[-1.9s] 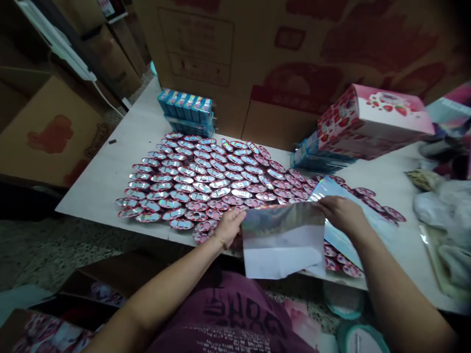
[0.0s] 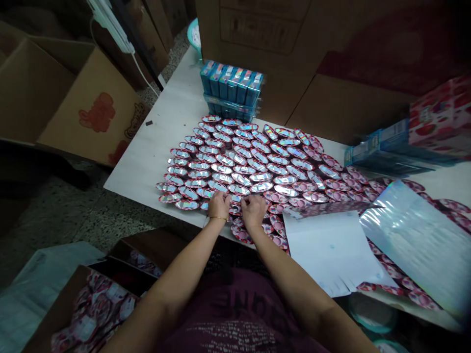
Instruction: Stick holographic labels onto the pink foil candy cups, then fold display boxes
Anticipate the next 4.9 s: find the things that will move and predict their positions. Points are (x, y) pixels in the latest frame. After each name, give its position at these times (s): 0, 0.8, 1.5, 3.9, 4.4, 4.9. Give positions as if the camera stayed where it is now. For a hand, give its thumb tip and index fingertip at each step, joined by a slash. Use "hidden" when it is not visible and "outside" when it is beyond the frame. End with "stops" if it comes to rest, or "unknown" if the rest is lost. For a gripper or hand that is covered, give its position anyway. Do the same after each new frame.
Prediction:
folded holographic label sheet with white backing: (330, 247) (336, 251) (346, 245) stops
holographic label strip: hidden (291, 209) (292, 206) hidden hidden (450, 318)
left hand: (229, 195)/(228, 197) (287, 221)/(288, 214) (288, 208)/(285, 207) unknown
right hand: (245, 199)/(244, 201) (298, 219)/(292, 209) (312, 203)/(308, 208) (330, 314)/(326, 311) (382, 342)/(373, 339) (376, 334)/(364, 327)

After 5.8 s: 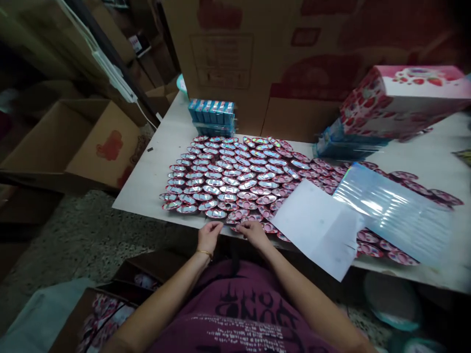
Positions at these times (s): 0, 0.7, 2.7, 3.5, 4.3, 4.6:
holographic label strip: (229, 227) (265, 239) hidden outside (423, 269) (406, 247)
small round pink piece: hidden hidden hidden outside (441, 315) (418, 288)
left hand: (223, 224)/(222, 224) (256, 229)/(254, 232) (387, 270)/(374, 248) outside (466, 317)/(402, 261) (439, 289)/(382, 245)
right hand: (237, 227)/(238, 233) (273, 247)/(268, 251) unknown

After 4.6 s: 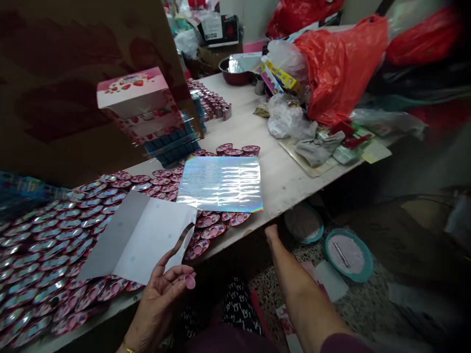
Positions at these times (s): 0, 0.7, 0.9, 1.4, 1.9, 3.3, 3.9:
holographic label strip: (179, 242) (210, 257) (216, 266) outside outside (37, 315) outside
small round pink piece: (190, 281) (213, 312) (215, 311) (132, 346) (43, 305) hidden hidden
left hand: (187, 278)/(173, 249) (217, 320)/(201, 265) (219, 322)/(204, 272) outside outside (24, 318)/(33, 317) unknown
right hand: (261, 219)/(260, 219) (219, 302)/(211, 289) (213, 313)/(209, 298) (122, 332)/(134, 323) (41, 309)/(47, 303) (43, 307)/(52, 306) outside/(9, 326)

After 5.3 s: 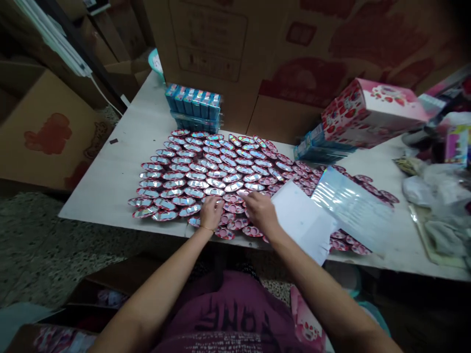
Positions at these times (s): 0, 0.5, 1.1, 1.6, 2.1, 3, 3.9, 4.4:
folded holographic label sheet with white backing: (303, 220) (315, 229) (321, 223) (316, 218) (316, 218) (316, 218) (322, 225) (326, 220)
holographic label strip: hidden hidden (281, 204) (263, 199) (237, 200) (253, 186) hidden hidden
holographic label strip: hidden hidden hidden hidden hidden hidden (291, 200) (259, 195)
left hand: (223, 203)/(223, 200) (279, 217)/(279, 210) (284, 207)/(283, 205) (248, 196)/(258, 199) (231, 198)/(229, 194) (249, 190)/(245, 186) (281, 208)/(276, 204) (251, 196)/(250, 198)
right hand: (245, 204)/(239, 198) (295, 221)/(286, 217) (294, 208)/(285, 206) (281, 194)/(277, 197) (246, 197)/(245, 199) (263, 192)/(255, 186) (300, 205)/(297, 206) (269, 191)/(266, 196)

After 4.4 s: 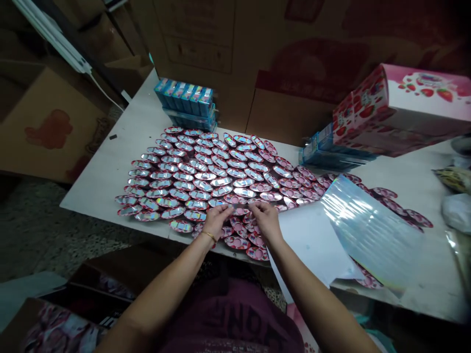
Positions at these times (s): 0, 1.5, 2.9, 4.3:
folded holographic label sheet with white backing: (313, 247) (302, 248) (311, 251) (311, 251)
holographic label strip: hidden hidden (244, 217) (231, 205)
left hand: (231, 207)/(232, 207) (245, 210)/(248, 203) (234, 211)/(243, 215) (221, 207)/(223, 201)
right hand: (250, 203)/(249, 208) (291, 209)/(289, 202) (259, 221)/(257, 223) (248, 216)/(242, 207)

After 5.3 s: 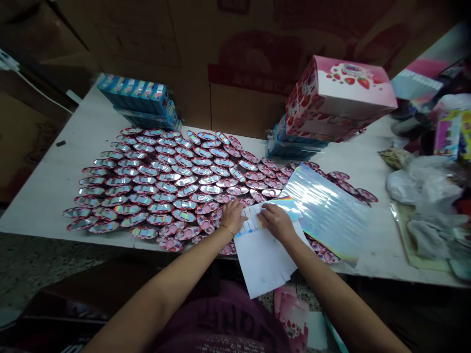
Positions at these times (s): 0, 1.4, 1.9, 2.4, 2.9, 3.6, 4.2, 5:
folded holographic label sheet with white backing: (269, 245) (257, 246) (257, 246) (257, 246) (268, 247) (267, 247) (253, 253) (253, 253)
holographic label strip: (253, 209) (164, 230) (172, 229) hidden hidden hidden hidden hidden
holographic label strip: hidden hidden hidden hidden hidden (259, 210) (179, 261) (187, 235)
left hand: (248, 218)/(247, 209) (154, 233)/(157, 236) (162, 233)/(163, 236) (193, 212)/(199, 210) (245, 218)/(243, 213) (240, 208)/(242, 208) (161, 260)/(176, 258) (179, 239)/(178, 229)
right hand: (262, 215)/(260, 216) (172, 228)/(175, 230) (181, 225)/(183, 228) (229, 198)/(225, 192) (265, 208)/(258, 202) (269, 218)/(268, 220) (184, 259)/(190, 259) (196, 232)/(198, 234)

